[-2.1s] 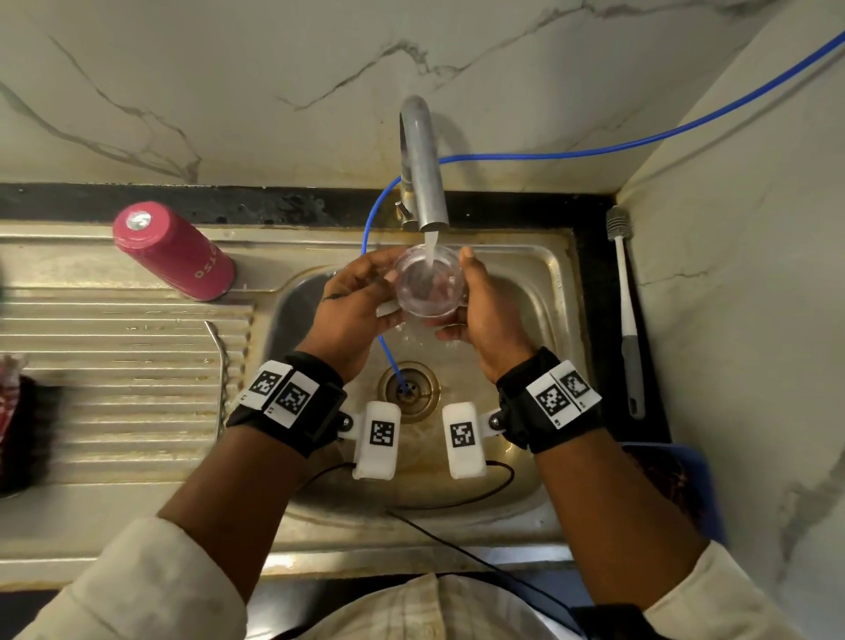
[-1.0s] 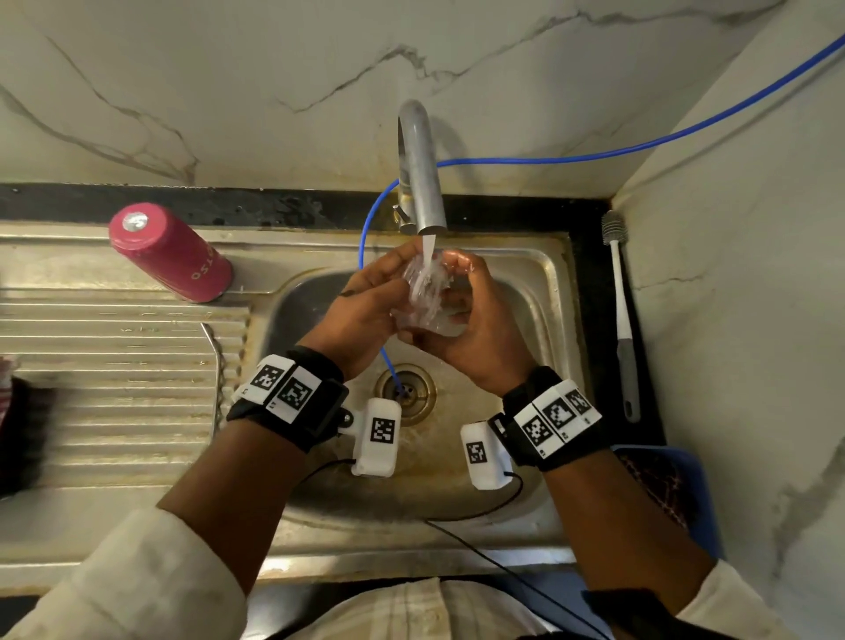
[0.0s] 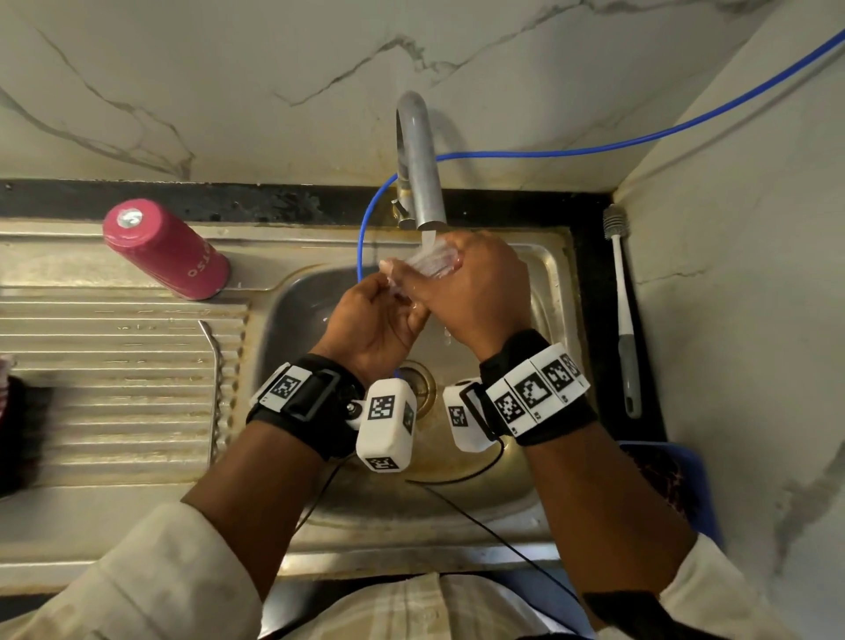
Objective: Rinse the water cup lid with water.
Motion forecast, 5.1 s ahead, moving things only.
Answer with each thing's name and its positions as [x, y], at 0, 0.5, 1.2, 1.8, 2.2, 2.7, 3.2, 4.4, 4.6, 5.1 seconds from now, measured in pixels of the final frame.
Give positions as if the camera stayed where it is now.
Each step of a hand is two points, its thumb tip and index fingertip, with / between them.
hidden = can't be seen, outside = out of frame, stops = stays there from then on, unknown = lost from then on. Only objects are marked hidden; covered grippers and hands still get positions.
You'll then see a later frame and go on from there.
clear plastic cup lid: [422, 267] [433, 269] [416, 292] [419, 289] [417, 300] [427, 290] [438, 266] [446, 310] [449, 304] [439, 327]
left hand: [388, 270]/[433, 266] [411, 251]/[431, 256] [371, 271]/[401, 269] [369, 287]/[388, 291] [426, 293]/[418, 270] [411, 270]/[425, 271] [391, 209]/[408, 219] [422, 295]/[437, 284] [446, 307]/[441, 276] [469, 372]/[422, 275]
right hand: [388, 255]/[429, 247] [463, 237]/[431, 280] [401, 329]/[412, 263] [397, 293]/[413, 277] [442, 273]/[383, 304] [438, 264]/[434, 278] [429, 308]/[444, 283] [471, 276]/[447, 305] [480, 273]/[456, 295] [461, 294]/[436, 318]

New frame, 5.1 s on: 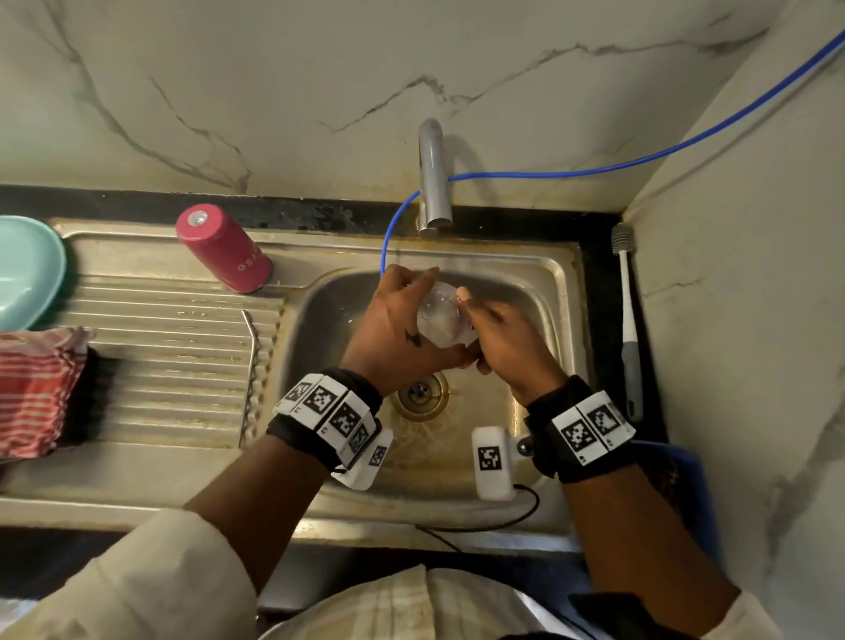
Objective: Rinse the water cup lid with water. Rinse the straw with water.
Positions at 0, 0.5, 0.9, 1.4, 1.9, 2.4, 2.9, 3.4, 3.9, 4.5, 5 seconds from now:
clear plastic cup lid: [445, 314] [377, 350] [216, 312] [200, 323] stops
bent metal straw: [250, 373] [250, 373] [250, 373] [257, 374] [263, 367] [423, 346] [445, 346] [426, 319] [425, 319] [423, 331] [424, 331]
left hand: [470, 356]/[434, 271] [393, 393]/[378, 322] [245, 341]/[203, 293] [227, 346]/[193, 305] [212, 323]/[187, 299] [375, 260]/[366, 251] [427, 213]/[425, 214] [424, 216]/[420, 225] [438, 268]/[453, 265] stops
right hand: [465, 286]/[444, 308] [444, 311]/[437, 326] [382, 322]/[379, 338] [239, 361]/[262, 364] [239, 355]/[259, 362] [424, 337]/[423, 354] [431, 321]/[436, 348] [418, 287]/[423, 313] [429, 290]/[418, 304] [428, 282]/[422, 301] [427, 282]/[423, 300]

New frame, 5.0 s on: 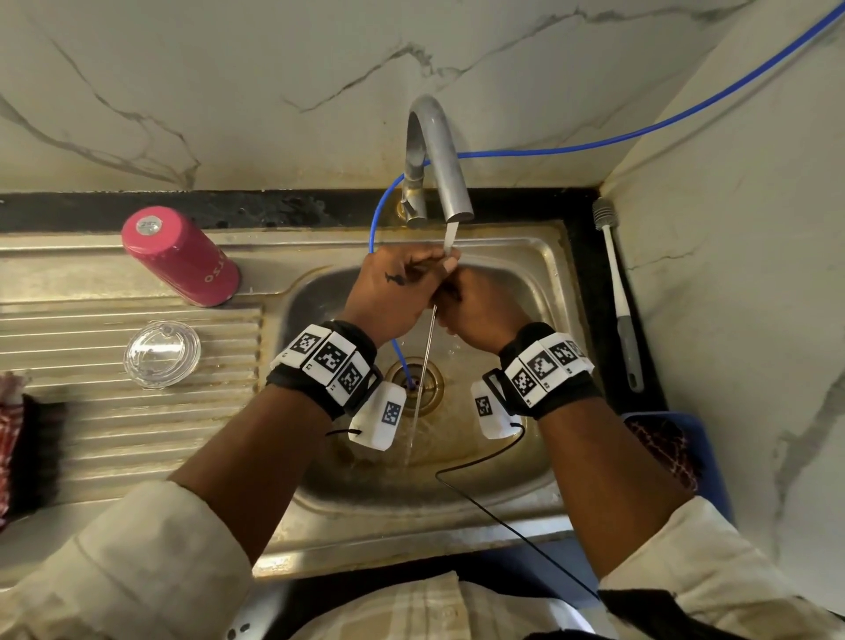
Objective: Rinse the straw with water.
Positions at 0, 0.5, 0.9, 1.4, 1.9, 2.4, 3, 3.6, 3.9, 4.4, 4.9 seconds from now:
bent metal straw: [430, 330] [431, 329] [396, 271] [432, 304] [432, 317] [429, 318] [430, 319] [433, 270] [443, 279] [434, 272] [430, 292]
left hand: [446, 259]/[458, 257] [447, 260]/[457, 260] [349, 233]/[358, 241] [397, 364]/[398, 361] [421, 375]/[421, 368] [419, 374]/[424, 371] [421, 367]/[427, 367] [409, 295]/[416, 313] [409, 312]/[412, 331] [398, 306]/[405, 323] [393, 324]/[395, 343]
right hand: [432, 278]/[428, 298] [433, 281]/[426, 299] [445, 308]/[438, 326] [446, 253]/[444, 271] [436, 270]/[435, 279] [436, 266]/[435, 273] [439, 265]/[438, 275] [424, 261]/[417, 280] [447, 255]/[442, 270] [414, 274]/[415, 289] [462, 241]/[458, 252]

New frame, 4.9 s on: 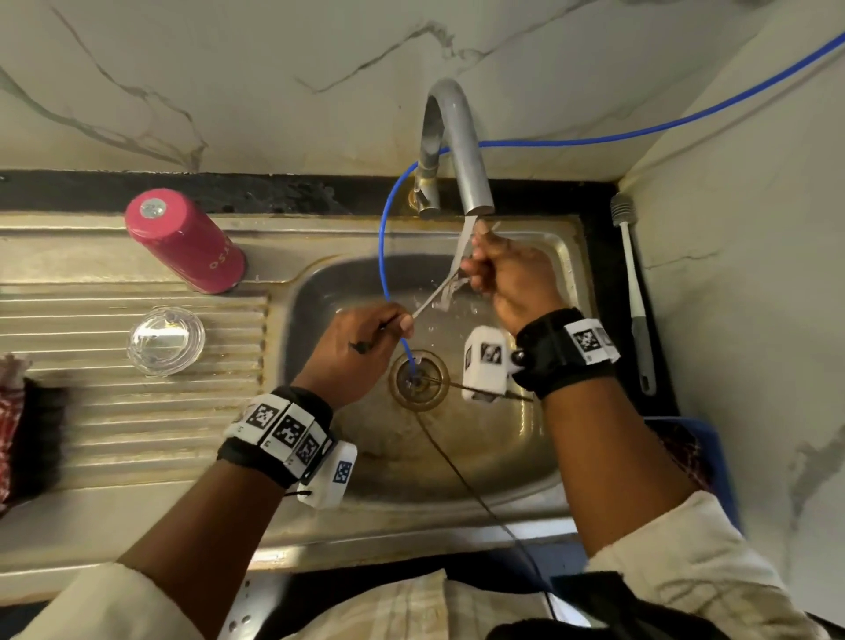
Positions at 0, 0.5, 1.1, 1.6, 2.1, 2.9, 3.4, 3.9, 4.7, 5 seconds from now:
bent metal straw: [442, 286] [443, 296] [503, 267] [505, 278] [530, 280] [430, 299] [448, 302] [459, 345] [357, 329] [257, 391]
left hand: [403, 318]/[404, 338] [407, 323]/[404, 342] [455, 257]/[470, 275] [432, 239]/[453, 266] [462, 240]/[489, 268] [405, 329]/[410, 326] [420, 217]/[434, 191] [430, 233]/[431, 195] [349, 351]/[354, 347] [258, 400]/[256, 400]
right hand: [476, 234]/[472, 246] [459, 262]/[457, 282] [543, 257]/[520, 264] [543, 268]/[522, 277] [574, 268]/[552, 278] [443, 259]/[437, 272] [443, 266]/[458, 291] [453, 312]/[458, 326] [440, 332]/[437, 331] [412, 350]/[418, 360]

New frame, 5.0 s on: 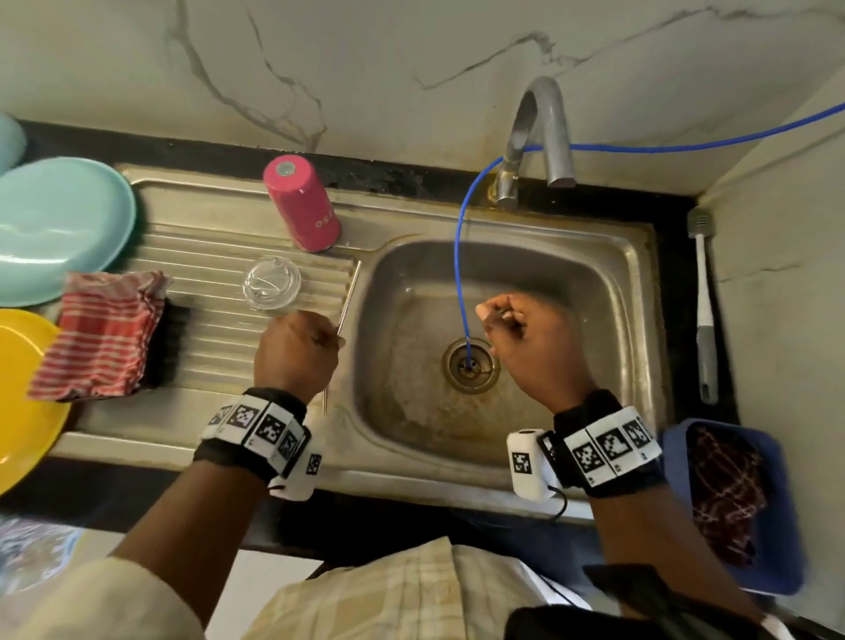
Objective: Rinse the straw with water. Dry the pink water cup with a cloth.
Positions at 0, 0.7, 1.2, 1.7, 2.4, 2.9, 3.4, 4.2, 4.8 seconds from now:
bent metal straw: [338, 333] [313, 349] stops
pink cartoon bear cup: [301, 203] [301, 203] [318, 213] [401, 242] [576, 367] [608, 369] [596, 358] [542, 308] [522, 309]
dark maroon checked cloth: [725, 492] [725, 492] [725, 492] [725, 492] [725, 492] [716, 470] outside [552, 360] [546, 317]
left hand: [336, 342]/[334, 342] [335, 282]/[321, 277] [316, 195]/[310, 165] [376, 224]/[370, 234] [575, 409]/[599, 363] [642, 344]/[637, 351] [638, 342]/[619, 337] [523, 258]/[558, 308] [503, 255]/[532, 282]
right hand: [481, 307]/[485, 317] [485, 328]/[486, 332] [489, 325]/[494, 330] [477, 289]/[488, 278] [753, 417]/[749, 418] [704, 471]/[731, 452] outside [546, 378]/[548, 362] [535, 315]/[531, 285]

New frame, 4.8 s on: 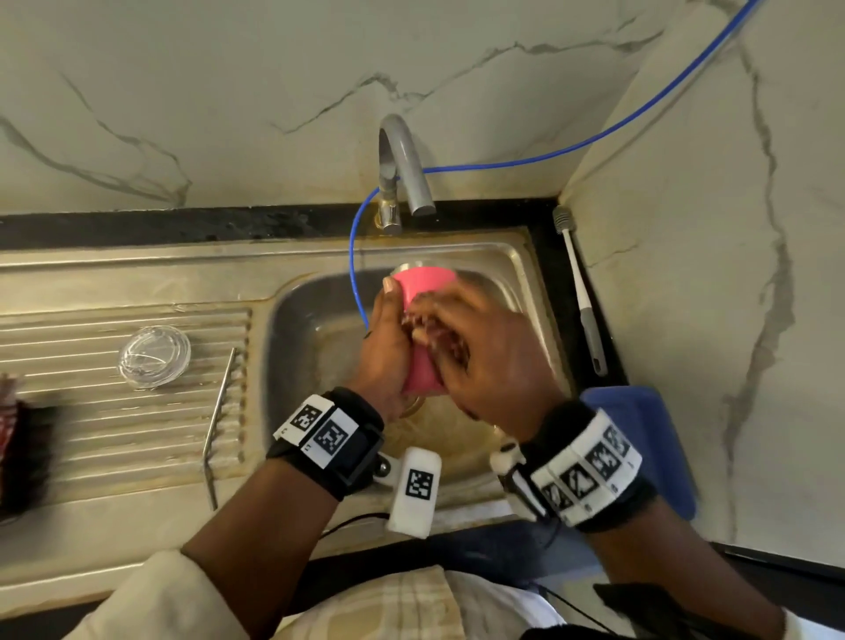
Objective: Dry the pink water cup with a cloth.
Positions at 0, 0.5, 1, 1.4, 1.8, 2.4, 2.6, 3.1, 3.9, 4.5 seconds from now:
pink cartoon bear cup: [422, 329] [415, 334] [396, 313] [408, 327] [399, 318] [410, 324] [396, 314] [402, 324] [401, 325] [395, 304]
dark maroon checked cloth: [436, 337] [441, 313] [420, 372] [444, 312] [426, 340] [441, 297] [423, 348] [433, 294] [440, 293] [411, 354]
left hand: [388, 283]/[425, 302] [402, 280]/[439, 304] [385, 266]/[401, 286] [402, 282]/[412, 298] [384, 273]/[423, 299] [393, 286]/[427, 300] [367, 274]/[417, 297] [397, 277]/[407, 292] [392, 279]/[406, 280] [381, 270]/[414, 293]
right hand: [424, 338]/[416, 309] [429, 303]/[424, 281] [409, 370]/[398, 342] [429, 296]/[425, 271] [412, 333]/[404, 303] [430, 274]/[428, 252] [408, 342]/[403, 312] [420, 277]/[418, 251] [426, 273]/[426, 250] [406, 346]/[398, 317]

